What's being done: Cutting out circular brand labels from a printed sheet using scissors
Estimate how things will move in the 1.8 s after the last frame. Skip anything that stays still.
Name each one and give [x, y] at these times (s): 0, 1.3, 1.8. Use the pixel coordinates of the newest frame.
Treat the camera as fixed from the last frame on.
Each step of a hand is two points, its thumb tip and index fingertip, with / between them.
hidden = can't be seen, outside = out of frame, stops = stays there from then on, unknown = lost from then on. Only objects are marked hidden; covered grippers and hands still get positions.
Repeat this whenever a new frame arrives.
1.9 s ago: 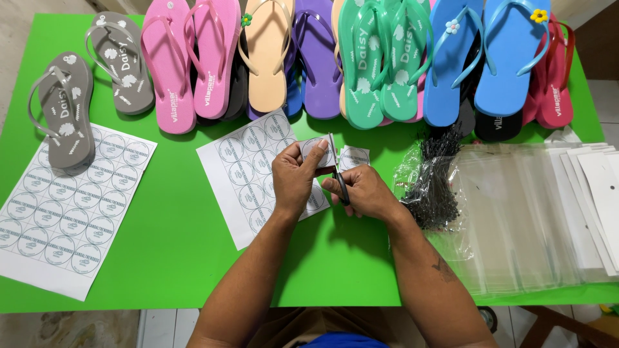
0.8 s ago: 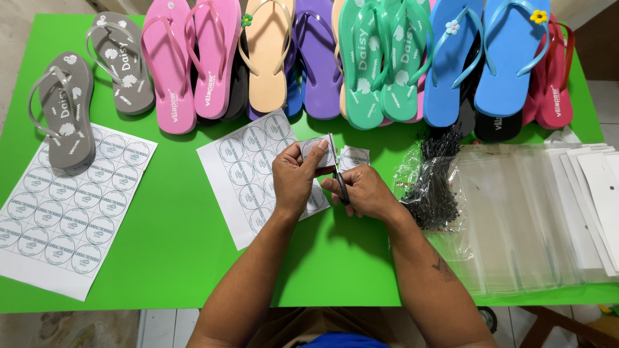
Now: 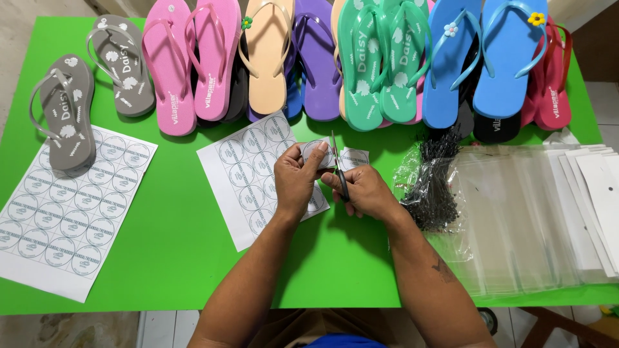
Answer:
black-handled scissors: [340, 172] [387, 151] [389, 147]
small paper square with round label: [317, 154] [344, 154] [351, 158]
right hand: [322, 175]/[336, 202] [360, 154]/[376, 143] [374, 147]/[389, 139]

